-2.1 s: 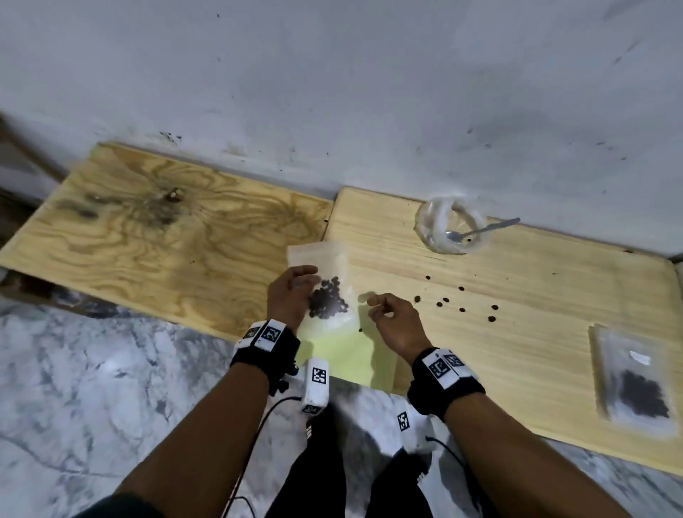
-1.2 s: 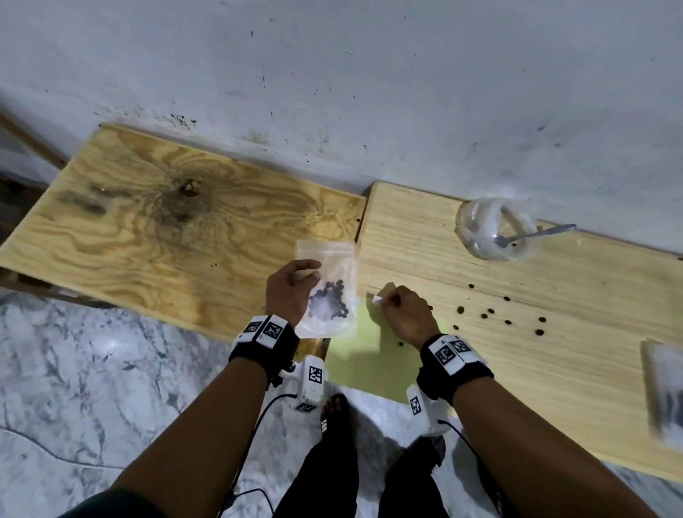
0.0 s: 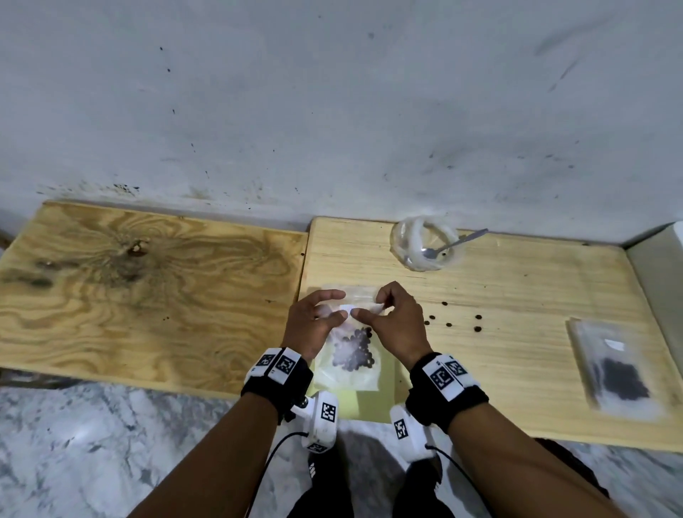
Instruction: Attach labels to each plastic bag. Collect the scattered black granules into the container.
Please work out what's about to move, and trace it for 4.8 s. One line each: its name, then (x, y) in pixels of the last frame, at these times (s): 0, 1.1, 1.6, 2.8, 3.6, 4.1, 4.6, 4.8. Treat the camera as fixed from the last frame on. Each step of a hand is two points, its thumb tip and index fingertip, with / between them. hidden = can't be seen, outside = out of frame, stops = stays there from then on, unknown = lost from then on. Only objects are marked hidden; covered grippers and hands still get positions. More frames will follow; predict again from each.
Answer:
clear zip bag of black granules: (350, 340) (605, 366) (611, 371) (625, 364) stops
small white label: (347, 311) (610, 341) hidden hidden hidden (619, 349) stops
translucent round plastic container: (425, 244) (425, 244) (425, 244) (428, 245) (385, 236) (388, 236) (399, 237) (402, 239)
metal spoon: (454, 244) (454, 244) (454, 244) (500, 244) (514, 271) (524, 271) stops
left hand: (347, 313)/(344, 296) (618, 360)/(605, 347) (611, 347)/(600, 338) (414, 251)/(420, 245) (379, 250)/(380, 242) (381, 248)/(382, 240) (396, 249)/(397, 241) (398, 252)/(398, 243)
right hand: (354, 310)/(380, 306) (642, 367)/(652, 367) (646, 358)/(652, 349) (535, 238)/(530, 235) (550, 280)/(556, 287) (480, 313)/(481, 308) (478, 310)/(482, 311) (494, 315)/(494, 308)

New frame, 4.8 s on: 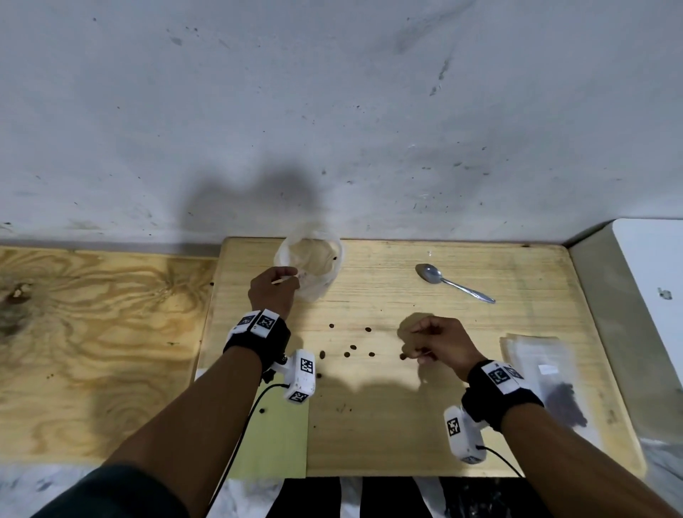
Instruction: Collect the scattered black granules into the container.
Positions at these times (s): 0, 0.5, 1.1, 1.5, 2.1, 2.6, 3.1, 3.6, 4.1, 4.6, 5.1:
translucent round plastic container: (309, 263) (307, 264) (305, 261) (297, 256) (299, 258) (293, 272) (289, 274) (276, 280) (274, 282) (277, 274) (278, 276)
handful of loose black granules: (353, 348) (353, 348) (353, 348) (353, 348) (353, 348) (353, 348) (353, 348) (397, 359) (375, 345) (367, 349) (376, 348)
left hand: (300, 282)/(300, 272) (295, 283)/(297, 272) (294, 281)/(293, 271) (287, 275)/(288, 264) (287, 277)/(288, 266) (282, 289)/(281, 280) (279, 294)/(277, 285) (265, 300)/(265, 289) (262, 301)/(263, 291) (265, 295)/(266, 284) (266, 297)/(266, 287)
right hand: (414, 343)/(414, 334) (402, 362)/(406, 358) (407, 339)/(400, 347) (379, 321)/(384, 332) (372, 328)/(370, 333) (403, 343)/(401, 348) (375, 356)/(375, 356) (392, 345)/(392, 353) (357, 349)/(351, 345) (353, 345)/(353, 353) (367, 345)/(361, 348)

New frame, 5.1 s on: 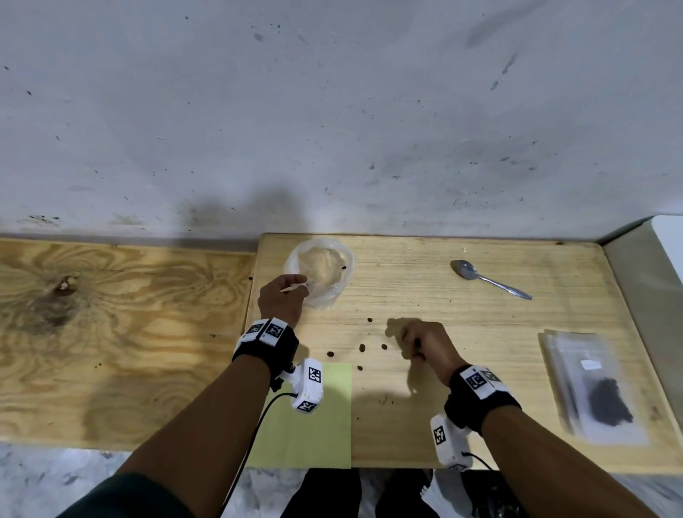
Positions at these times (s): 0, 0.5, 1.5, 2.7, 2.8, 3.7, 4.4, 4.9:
translucent round plastic container: (320, 270) (319, 273) (302, 264) (276, 305) (273, 305) (260, 302) (263, 313) (266, 313)
handful of loose black granules: (416, 342) (397, 347) (386, 325) (375, 344) (373, 344) (368, 336) (373, 338) (391, 344)
left hand: (309, 290)/(310, 280) (306, 291)/(307, 281) (289, 284)/(291, 273) (264, 328)/(265, 318) (261, 329)/(261, 318) (249, 326)/(248, 315) (252, 337)/(251, 326) (255, 339)/(254, 326)
right hand: (408, 338)/(403, 341) (389, 347)/(384, 343) (375, 323)/(366, 324) (363, 353)/(365, 358) (362, 352)/(362, 357) (353, 341)/(360, 349) (357, 342)/(359, 343) (387, 340)/(379, 349)

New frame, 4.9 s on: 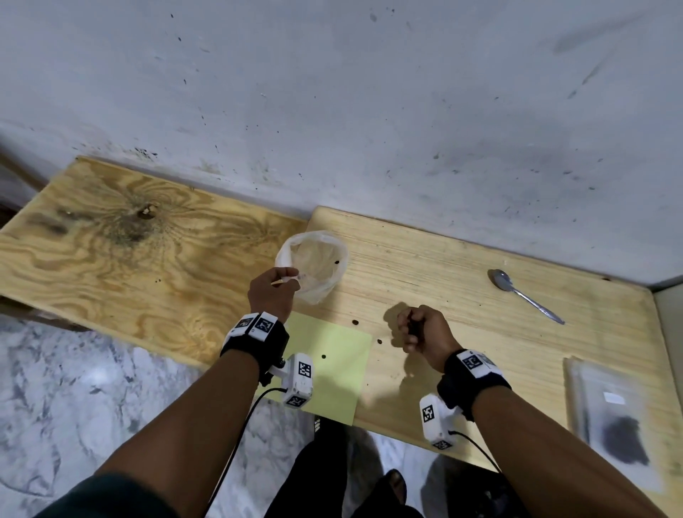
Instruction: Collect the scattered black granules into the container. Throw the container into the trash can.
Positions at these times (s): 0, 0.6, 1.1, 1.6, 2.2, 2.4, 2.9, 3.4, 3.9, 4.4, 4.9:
translucent round plastic container: (313, 265) (293, 309) (292, 292) (282, 276) (264, 284) (268, 286) (267, 295) (241, 295) (293, 300) (625, 506) outside
handful of loose black granules: (415, 328) (398, 342) (391, 344) (386, 333) (376, 322) (379, 334) (346, 351) (343, 355) (402, 361) outside outside
left hand: (298, 285)/(300, 273) (276, 333)/(278, 323) (276, 314)/(279, 303) (263, 294)/(267, 283) (246, 303)/(249, 292) (250, 305)/(253, 294) (247, 313)/(251, 302) (225, 313)/(226, 303) (275, 317)/(278, 307) (571, 495)/(594, 496) outside
right hand: (413, 320)/(405, 324) (375, 347)/(380, 335) (383, 340)/(379, 348) (381, 326)/(375, 325) (364, 316)/(359, 325) (376, 319)/(373, 325) (315, 356)/(326, 347) (331, 347)/(330, 364) (397, 336)/(402, 359) outside outside

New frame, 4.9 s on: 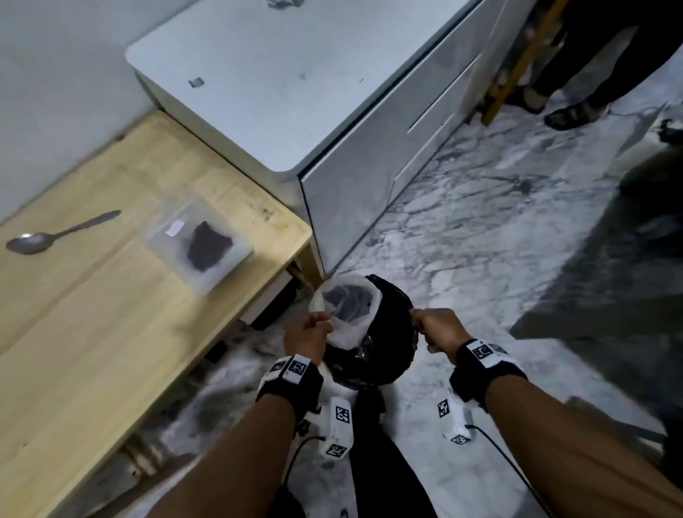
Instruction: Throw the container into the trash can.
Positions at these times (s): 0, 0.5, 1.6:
translucent round plastic container: (347, 309) (342, 313) (373, 311)
handful of loose black granules: (425, 327) (395, 323) hidden
left hand: (332, 327)/(335, 321) (327, 326)/(330, 318) (363, 321)/(364, 315)
right hand: (412, 311)/(428, 324) (386, 329)/(385, 328) (414, 346)/(418, 332)

